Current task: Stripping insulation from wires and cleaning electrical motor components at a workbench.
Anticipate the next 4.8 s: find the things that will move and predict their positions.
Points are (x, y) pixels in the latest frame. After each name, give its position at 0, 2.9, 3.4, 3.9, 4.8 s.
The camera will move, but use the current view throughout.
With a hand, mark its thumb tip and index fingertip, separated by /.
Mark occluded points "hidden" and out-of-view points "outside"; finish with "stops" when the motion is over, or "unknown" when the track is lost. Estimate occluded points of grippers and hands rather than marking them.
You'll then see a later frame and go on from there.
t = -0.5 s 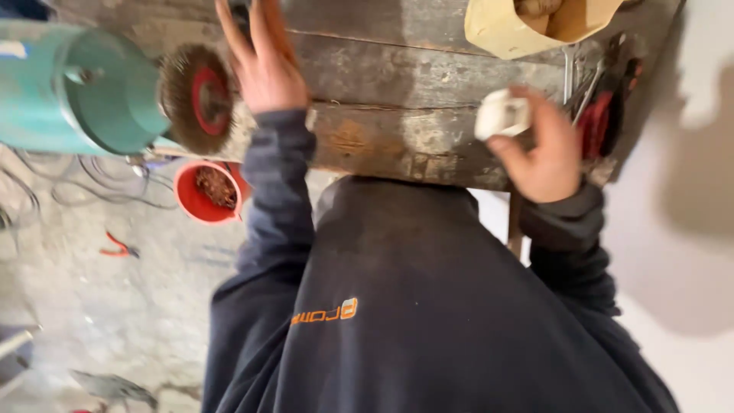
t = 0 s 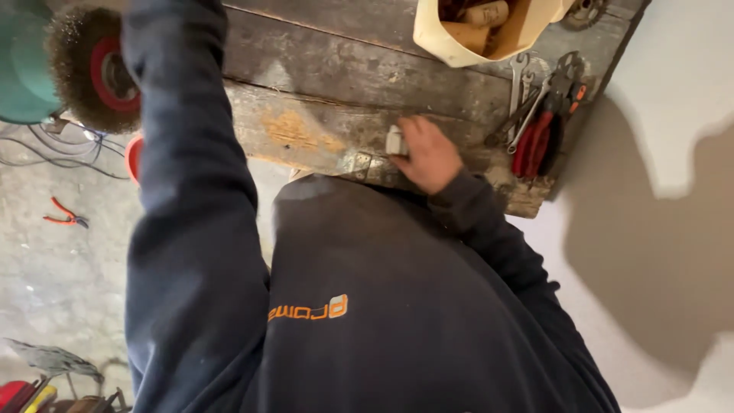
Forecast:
small beige box capacitor: (397, 141) hidden hidden (366, 70) (366, 70)
white cylindrical capacitor with red wires: hidden (392, 77) (403, 63) (403, 52) (403, 52)
left hand: (261, 12)/outside (383, 100)/(368, 77) (386, 83)/(376, 44) (440, 149)/(446, 126) (368, 105)/(371, 72)

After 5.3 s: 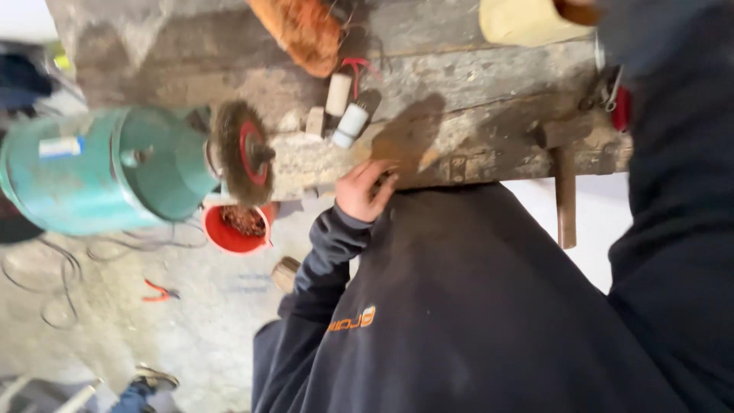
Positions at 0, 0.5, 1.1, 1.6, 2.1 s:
cream-yellow capacitor: hidden (423, 165) (312, 179) (326, 173) hidden
left hand: (390, 173)/(390, 159) (411, 169)/(413, 139) (320, 183)/(306, 156) (334, 179)/(327, 163) (501, 123)/(502, 108)
right hand: (509, 101)/(521, 72) (421, 194)/(431, 141) (481, 185)/(485, 174) (460, 200)/(465, 192) (460, 200)/(468, 199)

